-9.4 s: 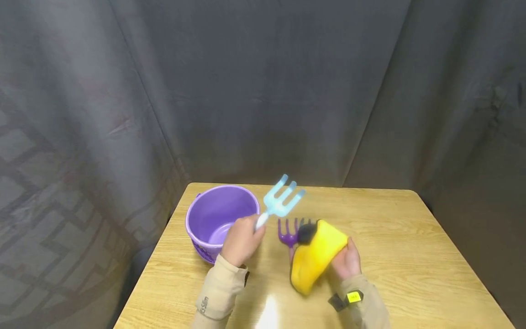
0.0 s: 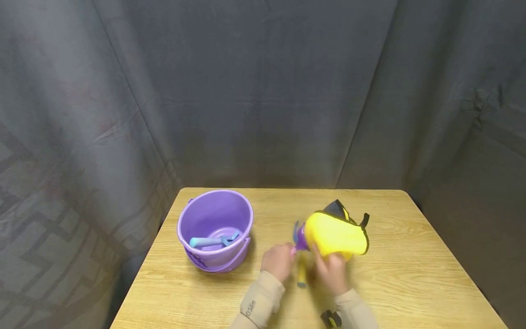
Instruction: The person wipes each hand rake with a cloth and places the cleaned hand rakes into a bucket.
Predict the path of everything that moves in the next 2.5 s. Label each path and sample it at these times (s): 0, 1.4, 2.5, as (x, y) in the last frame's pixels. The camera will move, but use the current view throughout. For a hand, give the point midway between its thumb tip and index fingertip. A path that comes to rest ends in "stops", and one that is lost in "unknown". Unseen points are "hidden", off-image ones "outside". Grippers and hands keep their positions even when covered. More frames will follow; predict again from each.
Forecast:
purple hand rake with pink handle: (300, 244) (308, 257) (312, 256)
left hand: (297, 257) (305, 267) (305, 269)
right hand: (323, 256) (329, 250) (343, 241)

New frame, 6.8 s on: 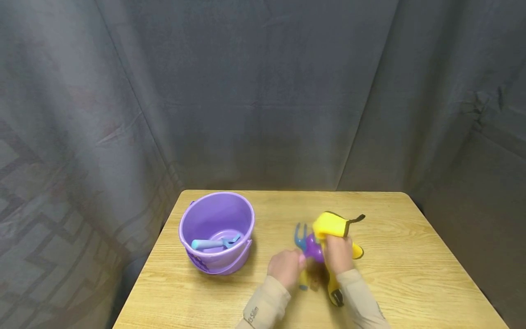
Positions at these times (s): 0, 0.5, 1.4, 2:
yellow cloth with dark trim: (334, 234) (332, 240) (341, 243) (353, 242)
right hand: (331, 245) (339, 237) (354, 234) (368, 232)

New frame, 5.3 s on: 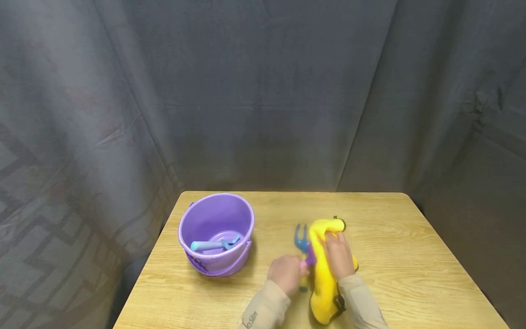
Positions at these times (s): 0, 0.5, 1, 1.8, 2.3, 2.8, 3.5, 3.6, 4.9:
purple hand rake with pink handle: (309, 260) (311, 261) (310, 261) (294, 254) (291, 248) (299, 244) (301, 245) (301, 245) (305, 252)
yellow cloth with dark trim: (324, 260) (328, 258) (333, 258) (337, 260) (345, 257) (329, 252) (309, 263) (309, 263) (319, 256)
left hand: (308, 278) (308, 279) (306, 279) (292, 271) (290, 265) (299, 260) (299, 261) (299, 261) (304, 269)
right hand: (327, 243) (338, 240) (348, 241) (366, 245) (371, 243) (355, 232) (330, 235) (330, 235) (345, 233)

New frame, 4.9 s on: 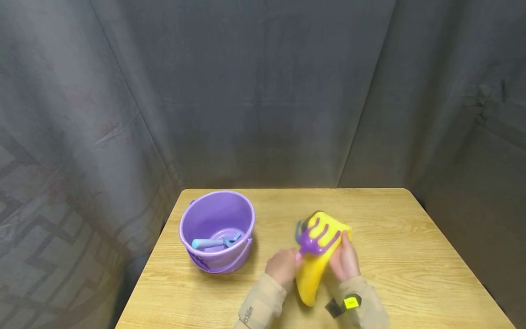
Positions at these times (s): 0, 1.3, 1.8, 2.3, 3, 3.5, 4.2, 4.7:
yellow cloth with dark trim: (320, 252) (339, 238) (339, 241) (328, 246) (311, 255) (316, 252) (330, 242) (338, 237)
right hand: (346, 229) (371, 223) (364, 228) unknown

